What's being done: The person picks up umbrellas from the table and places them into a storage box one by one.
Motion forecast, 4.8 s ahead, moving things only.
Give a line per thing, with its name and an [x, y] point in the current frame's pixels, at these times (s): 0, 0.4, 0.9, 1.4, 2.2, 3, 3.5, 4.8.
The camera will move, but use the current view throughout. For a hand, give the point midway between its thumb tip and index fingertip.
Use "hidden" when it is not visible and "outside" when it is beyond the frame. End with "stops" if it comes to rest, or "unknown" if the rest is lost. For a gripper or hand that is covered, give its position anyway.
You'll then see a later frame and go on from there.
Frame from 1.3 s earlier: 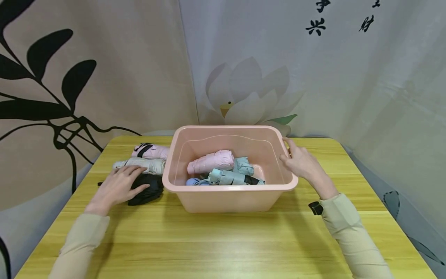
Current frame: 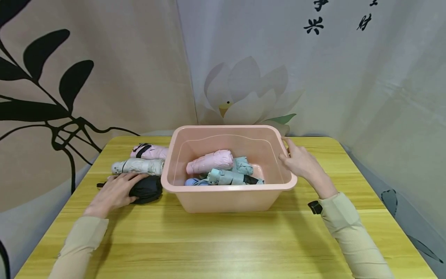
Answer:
black folded umbrella: [136, 188] [136, 188] [135, 187] [131, 178] [127, 164] [130, 151] [138, 144] [175, 138]
left hand: [139, 186] [139, 186] [137, 185] [133, 177] [129, 164] [131, 152] [137, 145] [176, 140]

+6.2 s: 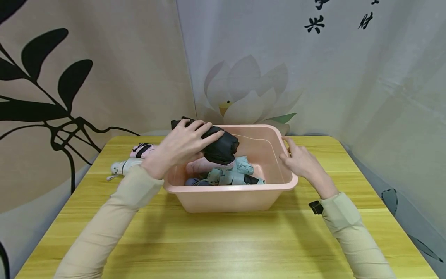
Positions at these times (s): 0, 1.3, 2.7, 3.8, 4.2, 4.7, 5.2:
black folded umbrella: [208, 141] [224, 146] [233, 152] [248, 162] stops
left hand: [210, 144] [228, 148] [235, 152] [234, 143] [216, 132] [182, 128] [163, 142]

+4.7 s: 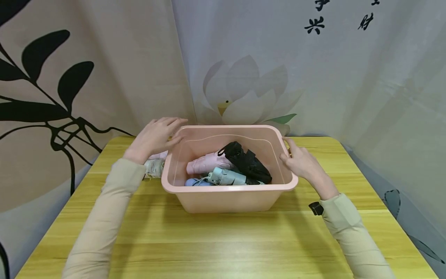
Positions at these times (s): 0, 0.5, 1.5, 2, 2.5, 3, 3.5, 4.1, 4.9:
white folded umbrella: [152, 168] [152, 168] [140, 168] [140, 169] [140, 168] [139, 167] [137, 163] [133, 154] [134, 139]
left hand: [182, 129] [163, 143] [158, 169] [155, 168] [155, 168] [153, 166] [151, 162] [147, 155] [147, 143]

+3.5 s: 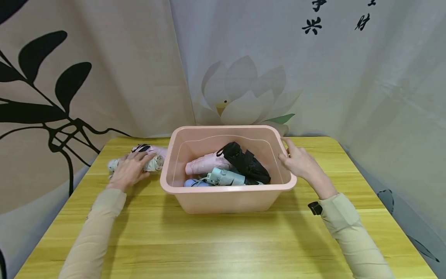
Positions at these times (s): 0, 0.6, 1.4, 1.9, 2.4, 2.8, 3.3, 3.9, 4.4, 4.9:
white folded umbrella: [135, 164] [131, 155] [131, 140] [136, 130] [151, 122] [168, 118] [193, 119] [215, 125] [226, 129] [232, 134]
left hand: [149, 163] [145, 156] [145, 144] [152, 138] [167, 129] [183, 126] [208, 126] [229, 130] [238, 132] [244, 140]

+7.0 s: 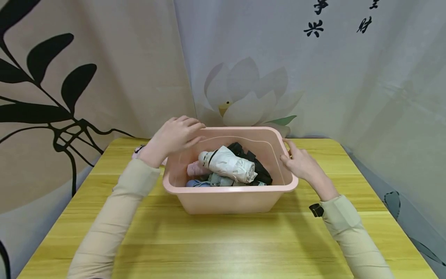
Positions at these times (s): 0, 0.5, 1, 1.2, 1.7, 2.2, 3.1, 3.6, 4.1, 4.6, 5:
pink folded umbrella with black stripes: [139, 152] [139, 152] [139, 152] [153, 154] [153, 154] [151, 158] [149, 163] [147, 160] [144, 149] [142, 136] [147, 127]
left hand: [199, 133] [165, 135] [160, 152] [160, 155] [161, 158] [163, 160] [159, 162] [157, 158] [150, 147] [149, 134] [156, 125]

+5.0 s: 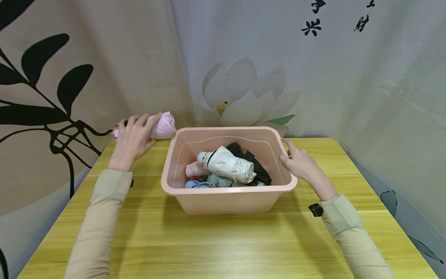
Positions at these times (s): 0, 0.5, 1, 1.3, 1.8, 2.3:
pink folded umbrella with black stripes: [145, 128] [156, 121] [167, 119] [182, 117] [209, 119] [223, 144]
left hand: [153, 126] [165, 121] [178, 120] [194, 119] [223, 123] unknown

